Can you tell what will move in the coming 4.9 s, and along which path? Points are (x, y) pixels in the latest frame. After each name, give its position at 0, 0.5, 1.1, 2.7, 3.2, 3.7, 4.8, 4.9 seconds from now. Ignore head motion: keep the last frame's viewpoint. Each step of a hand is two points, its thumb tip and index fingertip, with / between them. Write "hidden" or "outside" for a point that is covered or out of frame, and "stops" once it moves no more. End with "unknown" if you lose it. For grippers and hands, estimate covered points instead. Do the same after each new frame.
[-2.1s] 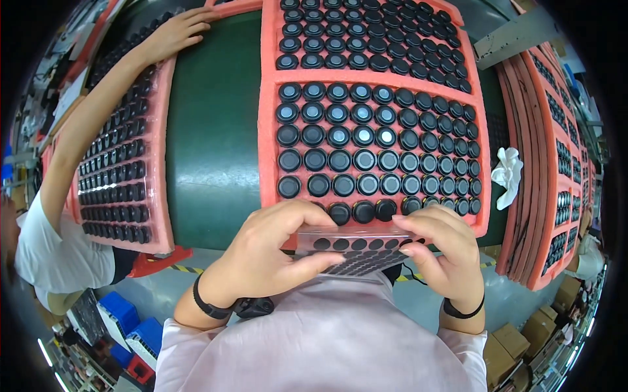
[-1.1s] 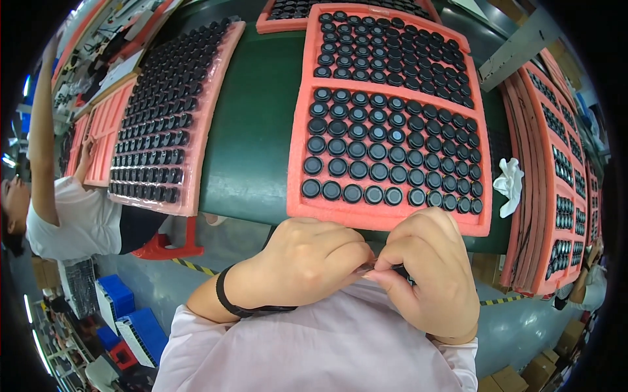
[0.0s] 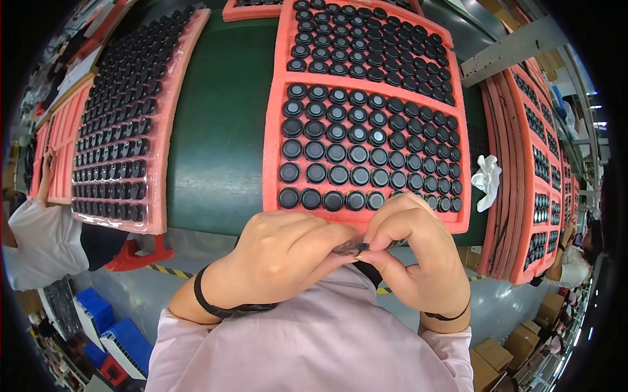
clear sheet of black round stickers: (355, 251) (349, 238) (335, 161) (342, 168) (359, 168) (372, 174) stops
black round sticker: (362, 247) (381, 246) (338, 124) hidden (357, 130) (354, 135) stops
left hand: (347, 261)/(343, 238) (340, 247)/(330, 221) (321, 163)/(320, 137) (332, 165)/(325, 143) (345, 166)/(338, 143) (359, 170)/(353, 145) stops
right hand: (361, 252)/(376, 244) (371, 235)/(389, 233) (341, 113)/(341, 97) (343, 112)/(341, 94) (368, 108)/(372, 100) (373, 113)/(377, 109) stops

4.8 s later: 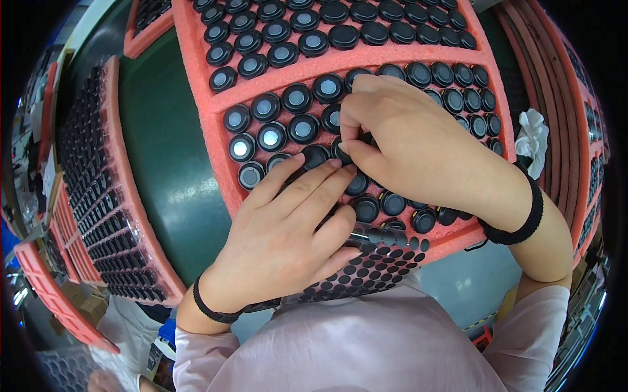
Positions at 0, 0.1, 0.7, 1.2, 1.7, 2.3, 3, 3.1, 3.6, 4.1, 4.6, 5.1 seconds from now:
clear sheet of black round stickers: (371, 263) (372, 264) (367, 265) (380, 276) (415, 285) (412, 282) (409, 258) (408, 256) (406, 255) (405, 256) (405, 266) (356, 292)
black round sticker: hidden hidden hidden hidden hidden hidden (393, 135) (390, 135) (388, 136) (387, 137) (391, 139) (375, 149)
left hand: (350, 252)/(339, 216) (351, 252)/(340, 216) (346, 252)/(337, 216) (358, 269)/(350, 235) (402, 274)/(400, 245) (406, 260)/(394, 234) (390, 242)/(375, 207) (388, 239)/(373, 205) (383, 239)/(376, 206) (385, 239)/(376, 207) (384, 245)/(378, 210) (342, 265)/(330, 235)
right hand: (354, 139)/(361, 131) (356, 138)/(362, 131) (385, 171)/(358, 151) (405, 245)/(398, 230) (432, 261)/(443, 251) (441, 248)/(446, 241) (400, 131)/(409, 122) (398, 129)/(407, 120) (397, 128)/(406, 122) (397, 129)/(404, 120) (418, 159)/(395, 138) (391, 255)/(390, 237)

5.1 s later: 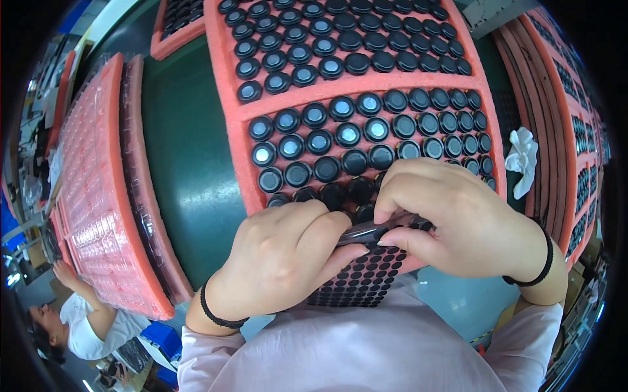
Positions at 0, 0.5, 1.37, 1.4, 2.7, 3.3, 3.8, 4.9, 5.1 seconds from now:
clear sheet of black round stickers: (365, 269) (278, 278) (255, 246) (255, 245) (257, 249) (256, 247) (270, 247) (291, 247) (291, 249)
left hand: (352, 251)/(345, 222) (270, 254)/(260, 230) (242, 233)/(230, 205) (243, 232)/(230, 205) (244, 230)/(231, 205) (248, 224)/(235, 204) (255, 229)/(246, 206) (277, 227)/(264, 207) (277, 227)/(264, 207)
right hand: (393, 240)/(392, 222) (296, 234)/(288, 223) (240, 154)/(243, 144) (240, 154)/(245, 144) (249, 148)/(248, 141) (278, 204)/(267, 191) (267, 162)/(266, 149) (275, 143)/(278, 135) (275, 142)/(279, 134)

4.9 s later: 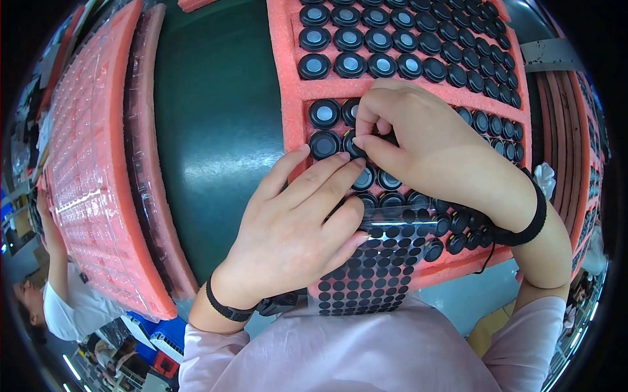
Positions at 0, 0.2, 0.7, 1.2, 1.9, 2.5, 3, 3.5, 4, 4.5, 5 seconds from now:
clear sheet of black round stickers: (375, 263) (374, 264) (376, 266) (411, 267) (435, 259) (419, 260) (405, 254) (407, 259) (404, 260) (402, 262) (399, 262)
left hand: (353, 236)/(346, 212) (353, 236)/(346, 212) (352, 236)/(352, 210) (387, 236)/(401, 200) (411, 215)/(425, 186) (399, 217)/(403, 182) (380, 211)/(389, 180) (378, 212)/(386, 178) (380, 219)/(388, 182) (380, 221)/(389, 187) (381, 217)/(381, 184)
right hand: (367, 135)/(374, 127) (368, 134)/(376, 126) (403, 156)/(409, 141) (436, 224)/(445, 199) (456, 204)/(468, 191) (451, 202)/(453, 194) (434, 198)/(443, 177) (428, 197)/(442, 185) (423, 199)/(441, 190) (431, 202)/(438, 186) (438, 216)/(443, 212)

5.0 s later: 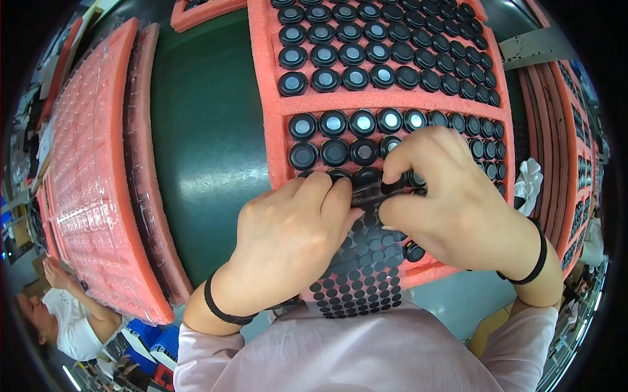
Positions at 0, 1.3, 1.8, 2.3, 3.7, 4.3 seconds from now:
clear sheet of black round stickers: (365, 259) (375, 252) (381, 252) (387, 252) (399, 245) (398, 251)
left hand: (348, 219)/(345, 188) (358, 230)/(357, 201) unknown
right hand: (400, 215)/(402, 209) (373, 142)/(381, 136) (408, 147)/(414, 138) (420, 210)/(426, 195) (421, 208)/(436, 197) (420, 210)/(438, 201)

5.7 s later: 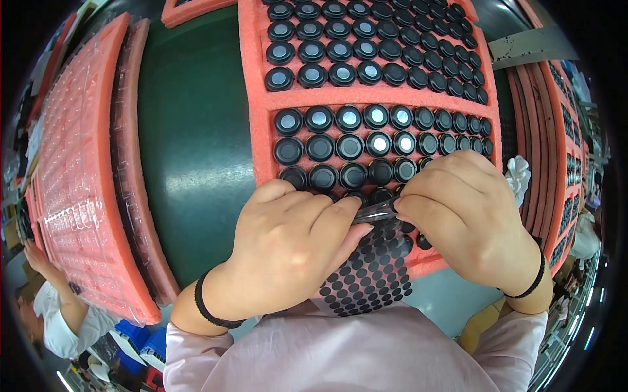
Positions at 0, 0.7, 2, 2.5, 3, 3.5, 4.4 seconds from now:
clear sheet of black round stickers: (373, 260) (367, 262) (395, 267) (386, 270) (386, 270) (383, 276) (384, 276)
left hand: (348, 231)/(353, 205) (349, 237)/(351, 208) (379, 261)/(385, 229) (374, 259)/(378, 229) (375, 260)/(376, 231) (373, 265)/(373, 237) (378, 270)/(376, 239)
right hand: (419, 224)/(411, 201) (405, 222)/(406, 212) (412, 210)/(414, 208) (398, 219)/(397, 216) (403, 217)/(395, 220) (414, 225)/(411, 220) (412, 225)/(413, 225)

